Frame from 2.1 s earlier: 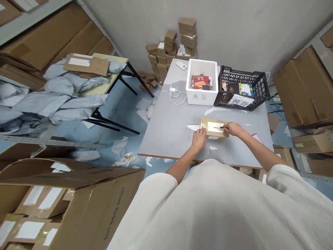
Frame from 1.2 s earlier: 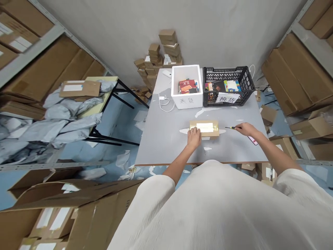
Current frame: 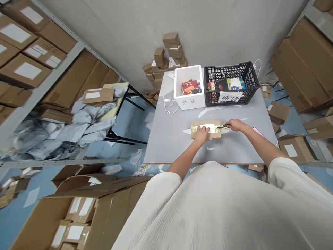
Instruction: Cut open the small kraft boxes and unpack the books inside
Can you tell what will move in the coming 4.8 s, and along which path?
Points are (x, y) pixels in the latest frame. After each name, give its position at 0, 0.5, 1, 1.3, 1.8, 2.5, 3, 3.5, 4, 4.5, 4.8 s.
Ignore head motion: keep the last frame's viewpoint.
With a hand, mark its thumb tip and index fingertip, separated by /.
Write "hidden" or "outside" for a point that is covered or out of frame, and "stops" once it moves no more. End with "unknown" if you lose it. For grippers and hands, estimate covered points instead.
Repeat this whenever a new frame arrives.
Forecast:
small kraft box: (206, 129) (206, 129) (206, 129) (206, 130) (206, 129) (206, 130) (206, 129) (209, 127) (214, 128) (210, 129) (202, 130)
black and yellow utility knife: (225, 126) (228, 133) (229, 128) (229, 132) (227, 132) (235, 125) (211, 121) (220, 124) (226, 136) (229, 128) (222, 134)
left hand: (208, 138)/(210, 129) (208, 138)/(210, 129) (209, 128)/(211, 122) (211, 128)/(213, 121) (213, 128)/(214, 121) (213, 128)/(212, 121) (203, 139)/(204, 136) (206, 135)/(207, 129) (217, 132)/(214, 123) (211, 141)/(216, 127) (204, 140)/(210, 130)
right hand: (227, 127)/(225, 128) (228, 134)/(228, 136) (232, 130)/(230, 131) (229, 134)/(227, 130) (228, 135)/(226, 130) (235, 129)/(235, 125) (211, 124)/(212, 123) (218, 127)/(220, 125) (221, 130)/(224, 132) (225, 123)/(227, 125) (218, 129)/(219, 131)

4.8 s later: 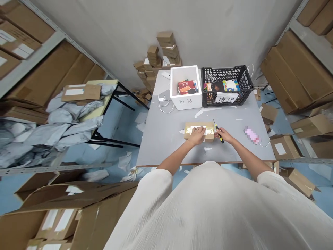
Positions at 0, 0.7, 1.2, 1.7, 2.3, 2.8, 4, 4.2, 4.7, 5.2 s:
black and yellow utility knife: (219, 133) (221, 130) (217, 130) (221, 138) (223, 133) (221, 136) (233, 133) (233, 132) (230, 135) (230, 135)
left hand: (202, 140)/(207, 130) (204, 140)/(207, 132) (204, 141)/(207, 133) (203, 141)/(206, 132) (204, 131)/(207, 124) (206, 132)/(209, 123) (193, 139)/(192, 132) (192, 138)/(190, 130) (190, 137)/(184, 125) (189, 137)/(189, 129)
right hand: (215, 129)/(217, 131) (221, 133)/(222, 133) (219, 130)/(218, 131) (220, 139)/(222, 139) (222, 135)/(219, 133) (221, 138)/(218, 133) (231, 137)/(234, 135) (229, 134)/(230, 132) (213, 129)/(213, 125) (207, 125)/(208, 121)

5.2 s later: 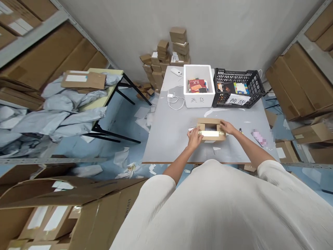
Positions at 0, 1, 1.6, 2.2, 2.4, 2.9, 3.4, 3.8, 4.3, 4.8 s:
white translucent foam wrap: hidden (206, 134) (206, 134) (206, 134) (203, 137) (211, 133) (213, 133) (214, 134) (213, 137) (234, 109)
left hand: (201, 135)/(201, 127) (200, 143)/(196, 129) stops
right hand: (219, 124)/(219, 120) (217, 130)/(218, 120) (233, 133)/(233, 126) (208, 135)/(203, 132) (205, 138)/(198, 135) (202, 141)/(199, 139) (204, 141)/(200, 141) (204, 140)/(201, 140) (208, 134)/(208, 136) (245, 109)/(246, 109)

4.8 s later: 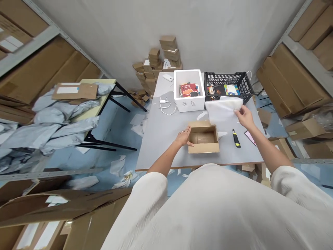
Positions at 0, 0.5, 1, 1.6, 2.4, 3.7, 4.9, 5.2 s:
small kraft box: (203, 138) (201, 137) (201, 137) (204, 135) (202, 127) (174, 121) stops
white translucent foam wrap: (223, 110) (228, 136) (227, 137) (226, 135) (226, 135) (227, 135) (225, 136) (236, 131)
left hand: (194, 147)/(191, 127) (194, 147)/(191, 127) (195, 146)/(189, 128) (195, 153)/(192, 134) (189, 134)/(187, 129) (193, 136)/(195, 128) (217, 147)/(218, 142) (224, 146)/(224, 142)
right hand: (233, 110)/(234, 110) (231, 136)/(234, 138) (227, 142)/(228, 139) (219, 133)/(214, 135) (212, 134)/(215, 128) (212, 134)/(211, 132) (235, 138)/(235, 134) (243, 138)/(241, 133)

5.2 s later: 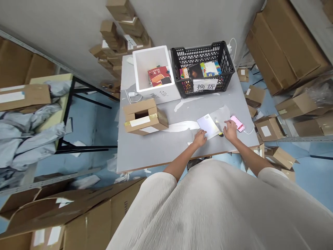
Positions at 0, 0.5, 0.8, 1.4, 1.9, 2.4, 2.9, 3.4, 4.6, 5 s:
white translucent foam wrap: (221, 118) (223, 122) (223, 122) (223, 122) (223, 122) (223, 122) (223, 122) (216, 128) (204, 127) (195, 131)
small illustrated book: (208, 126) (208, 127) (208, 127) (193, 133) (193, 133) (194, 132) (190, 136) (185, 132) (185, 128) (185, 128)
left hand: (205, 138)/(207, 133) (208, 140)/(209, 134) (208, 142)/(208, 135) (183, 136)/(181, 132) (187, 147)/(188, 140) (185, 150)/(187, 147) (184, 132)/(186, 130) (178, 135)/(181, 135) (196, 128)/(197, 126) (186, 126)/(186, 121)
right hand: (225, 128)/(224, 122) (216, 132)/(215, 128) (216, 130)/(214, 129) (205, 134)/(203, 133) (201, 137)/(204, 135) (201, 136)/(203, 134) (188, 125)/(188, 126) (205, 133)/(208, 129) (200, 122)/(203, 122) (191, 131)/(189, 127)

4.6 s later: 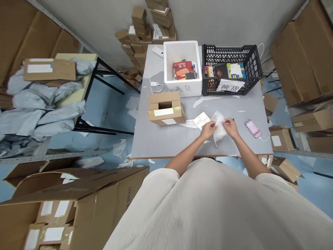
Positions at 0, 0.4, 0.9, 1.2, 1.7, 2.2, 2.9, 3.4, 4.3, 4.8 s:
white translucent foam wrap: (219, 127) (211, 129) (190, 105) (168, 102) (171, 109) (172, 113) (165, 107) stops
left hand: (216, 126)/(217, 125) (208, 123)/(209, 118) (184, 113)/(187, 112) (164, 112)/(168, 110) (160, 109)/(165, 107) (161, 113)/(166, 109) (171, 110)/(175, 105) (197, 131)/(200, 126) (201, 138)/(203, 131) (207, 129)/(209, 127)
right hand: (222, 122)/(224, 122) (212, 129)/(210, 124) (191, 110)/(186, 105) (169, 107)/(165, 104) (169, 108)/(166, 103) (170, 111)/(169, 111) (193, 108)/(192, 107) (212, 126)/(211, 123) (211, 132)/(211, 130) (209, 127)/(211, 127)

